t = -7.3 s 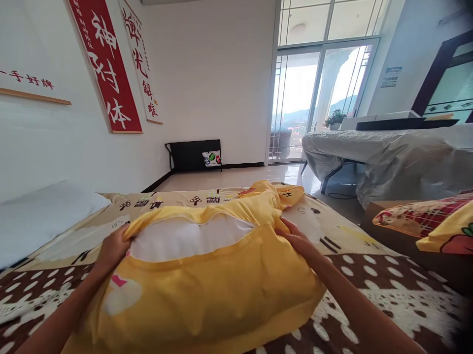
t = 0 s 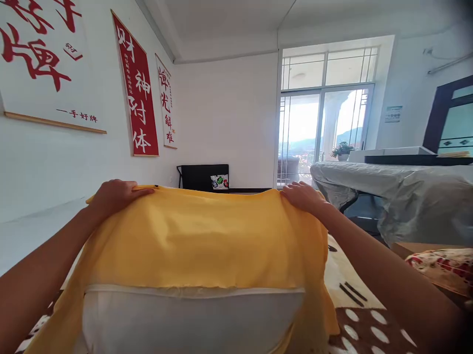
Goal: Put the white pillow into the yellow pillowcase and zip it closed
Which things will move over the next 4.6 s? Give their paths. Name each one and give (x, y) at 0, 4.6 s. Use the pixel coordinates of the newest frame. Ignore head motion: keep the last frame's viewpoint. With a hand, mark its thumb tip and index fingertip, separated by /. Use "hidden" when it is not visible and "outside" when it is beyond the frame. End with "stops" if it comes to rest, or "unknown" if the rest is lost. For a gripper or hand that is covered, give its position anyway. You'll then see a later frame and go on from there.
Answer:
yellow pillowcase: (198, 261) (221, 212)
white pillow: (188, 318) (226, 255)
left hand: (156, 189)/(132, 197) (144, 132)/(149, 139)
right hand: (282, 192)/(286, 197) (295, 142)/(303, 136)

